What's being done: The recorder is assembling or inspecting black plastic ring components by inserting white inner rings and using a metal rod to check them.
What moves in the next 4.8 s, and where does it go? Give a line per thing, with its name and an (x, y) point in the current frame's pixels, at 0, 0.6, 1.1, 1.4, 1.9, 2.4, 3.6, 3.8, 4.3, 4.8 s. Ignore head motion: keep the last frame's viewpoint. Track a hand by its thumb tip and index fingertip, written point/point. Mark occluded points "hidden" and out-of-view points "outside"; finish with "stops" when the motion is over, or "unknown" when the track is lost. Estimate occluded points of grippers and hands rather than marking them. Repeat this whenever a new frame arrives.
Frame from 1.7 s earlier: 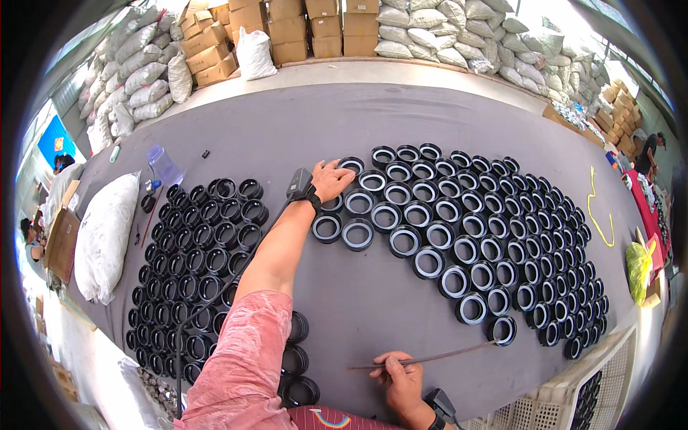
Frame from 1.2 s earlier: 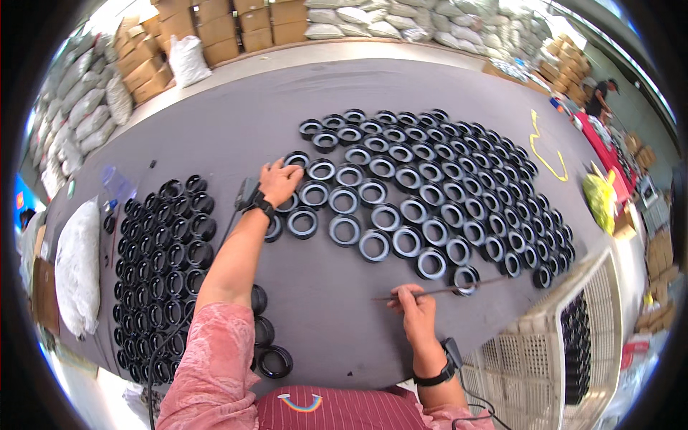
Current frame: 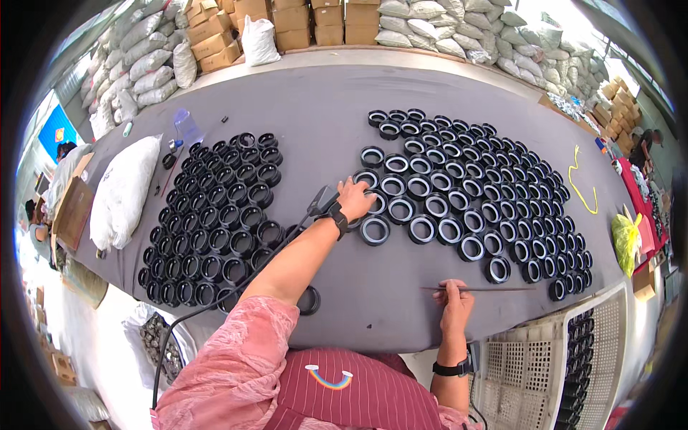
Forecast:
thin metal rod: (478, 289) (471, 295) (441, 322) (433, 326) (435, 333) (426, 350) (433, 310) (402, 308) (371, 290) (360, 278)
black ring with white insert: (350, 219) (350, 219) (376, 312) (374, 317) (377, 320) (376, 321) (317, 332) (293, 315) (286, 316) (277, 310)
black ring with white insert: (365, 181) (379, 216) stops
black ring with white insert: (374, 202) (401, 237) stops
left hand: (377, 197)/(368, 188) (395, 243)/(385, 216) (372, 335)/(376, 297) (359, 339)/(362, 325) (360, 337)/(362, 328) (360, 334)/(363, 326) (306, 331)/(305, 330) (275, 310)/(278, 317) (298, 331)/(289, 301) (285, 322)/(286, 293)
right hand: (451, 280)/(443, 284) (435, 282)/(427, 285) (412, 313)/(404, 314) (394, 324)/(387, 326) (389, 329)/(386, 331) (384, 322)/(383, 318) (402, 313)/(397, 317) (356, 310)/(355, 312) (326, 301)/(327, 302) (314, 293)/(315, 296)

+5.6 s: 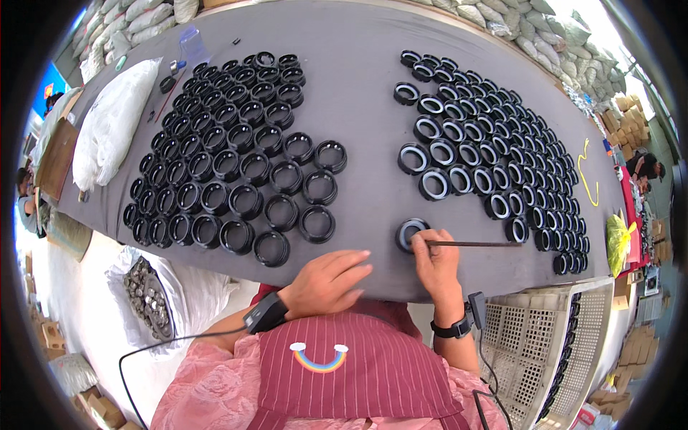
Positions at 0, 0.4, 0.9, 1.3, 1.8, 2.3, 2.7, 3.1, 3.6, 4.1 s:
thin metal rod: (469, 244) (454, 264) (453, 271) (457, 274) (449, 274) (424, 257) (441, 254) (411, 215) (382, 187) (352, 195)
black ring with white insert: (413, 235) (383, 261) (384, 262) (386, 264) (384, 262) (349, 277) (319, 257) (318, 257) (322, 254) (325, 258)
left hand: (353, 291)/(363, 270) (367, 283)/(370, 271) (363, 279)/(370, 273) (371, 284)/(371, 273) (376, 284)/(374, 250) (358, 291)/(357, 254) (336, 282)/(347, 252) (335, 275)/(346, 242) (336, 275)/(342, 243) (332, 273)/(335, 240)
right hand: (415, 239)/(417, 240) (404, 264)/(400, 267) (400, 271)/(398, 275) (412, 258)/(413, 261) (392, 267)/(389, 267) (404, 258)/(394, 264) (424, 253)/(416, 260) (391, 217)/(387, 225) (371, 240)/(387, 218) (345, 243)/(363, 212)

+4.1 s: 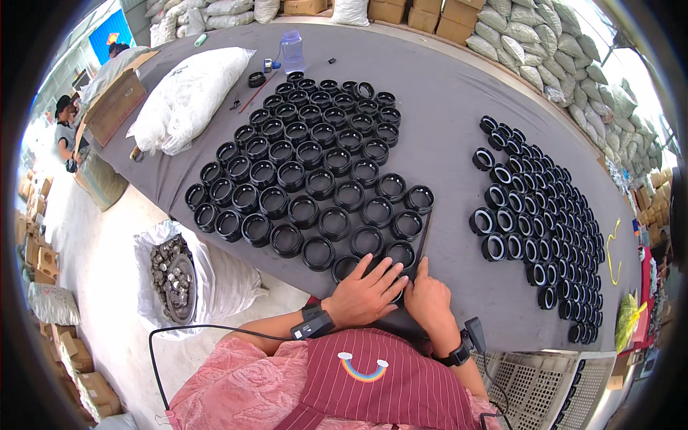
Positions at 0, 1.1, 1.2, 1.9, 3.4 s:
thin metal rod: (424, 242) (495, 277) (502, 282) (515, 325) (509, 319)
black ring with white insert: (391, 292) hidden hidden (370, 284) (370, 284)
black ring with white insert: (482, 221) (482, 221) (482, 221) (464, 249) (455, 306)
left hand: (392, 308)/(406, 279) (417, 313)/(433, 282) (427, 307)/(443, 275) (453, 260)/(474, 230) (440, 322)/(452, 290)
right hand: (408, 283)/(428, 259) (479, 304)/(485, 298) (484, 302)/(489, 297) (492, 304)/(485, 303) (462, 312)/(460, 315)

